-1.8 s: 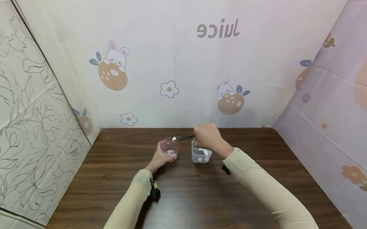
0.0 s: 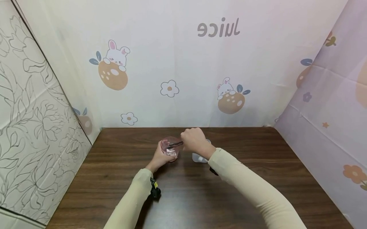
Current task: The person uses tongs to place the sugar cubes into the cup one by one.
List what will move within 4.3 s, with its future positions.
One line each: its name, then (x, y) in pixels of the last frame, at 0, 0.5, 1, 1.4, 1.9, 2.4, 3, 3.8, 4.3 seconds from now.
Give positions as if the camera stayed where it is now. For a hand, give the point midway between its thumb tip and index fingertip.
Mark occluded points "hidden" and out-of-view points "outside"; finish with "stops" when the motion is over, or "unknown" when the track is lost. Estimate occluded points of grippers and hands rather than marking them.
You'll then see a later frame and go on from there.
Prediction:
metal tongs: (175, 145) (180, 138) (190, 135) (201, 134) (208, 137) (209, 144) (206, 147) stops
right hand: (192, 144) (201, 137) (210, 136) (220, 136) (227, 139) (227, 145) (222, 145) stops

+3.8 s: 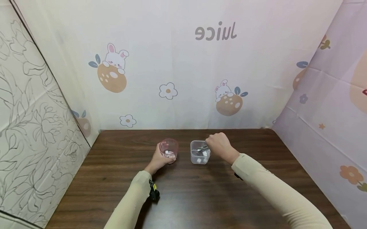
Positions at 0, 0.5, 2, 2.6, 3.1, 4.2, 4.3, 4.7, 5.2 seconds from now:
metal tongs: (204, 149) (204, 150) (203, 140) (194, 139) (183, 141) (171, 150) (171, 150) (171, 149) (176, 144)
white sugar cube: (199, 150) (199, 151) (194, 141) (183, 139) (172, 142) (165, 151) (165, 151) (167, 152) (170, 153)
right hand: (219, 146) (219, 146) (223, 141) (215, 140) (204, 142) (187, 151) (186, 151) (186, 150) (195, 144)

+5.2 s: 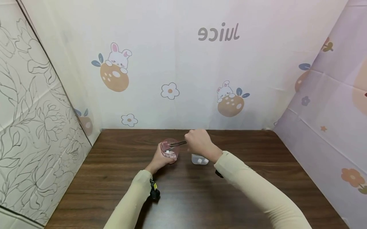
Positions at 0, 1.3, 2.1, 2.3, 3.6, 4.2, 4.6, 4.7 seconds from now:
metal tongs: (178, 144) (211, 144) (207, 148) (206, 149) (205, 151) (205, 151) (204, 146) (204, 145)
white sugar cube: (205, 151) (205, 151) hidden hidden (201, 151) (200, 150) (199, 146) (198, 146)
right hand: (197, 144) (229, 147) (222, 147) (221, 145) (219, 149) (220, 149) (220, 147) (220, 146)

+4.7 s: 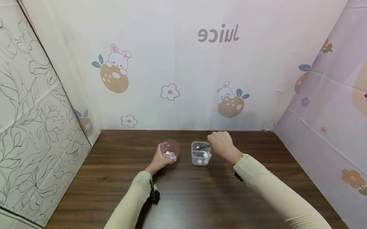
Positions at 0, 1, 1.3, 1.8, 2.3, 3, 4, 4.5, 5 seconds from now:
metal tongs: (204, 146) (190, 141) (183, 143) (176, 146) (176, 146) (189, 137) (210, 146) (207, 150) (206, 153)
white sugar cube: (198, 147) (181, 141) (174, 143) (171, 147) (171, 153) stops
right hand: (220, 147) (210, 142) (202, 143) (190, 149) (191, 149) (208, 138) (225, 149) (222, 149) (219, 149)

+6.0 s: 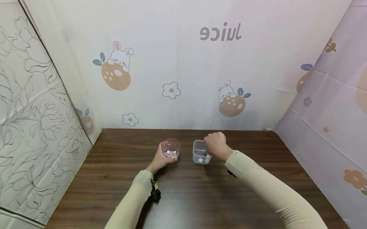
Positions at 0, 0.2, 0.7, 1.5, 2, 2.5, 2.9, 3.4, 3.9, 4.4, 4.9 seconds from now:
metal tongs: (206, 153) (206, 152) (203, 149) (204, 140) (203, 137) (193, 136) (183, 140) (176, 145) (175, 146) (186, 139) (206, 139)
white sugar cube: hidden hidden (201, 151) (199, 141) (195, 136) (183, 137) (173, 142) (170, 146) (171, 149) stops
right hand: (218, 147) (218, 147) (217, 145) (220, 141) (221, 140) (213, 140) (202, 142) (191, 148) (189, 147) (206, 143) (227, 142)

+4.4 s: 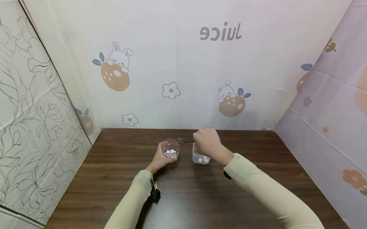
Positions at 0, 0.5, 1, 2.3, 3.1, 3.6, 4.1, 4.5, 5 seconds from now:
metal tongs: (186, 140) (207, 140) (209, 147) (207, 154) (206, 148) (208, 141) (205, 137) (197, 136) (185, 138)
white sugar cube: hidden hidden hidden hidden (201, 149) (201, 141) (195, 137) (186, 136) (175, 139)
right hand: (207, 144) (228, 143) (225, 151) (219, 148) (221, 144) (227, 141) (225, 140) (216, 140) (204, 142)

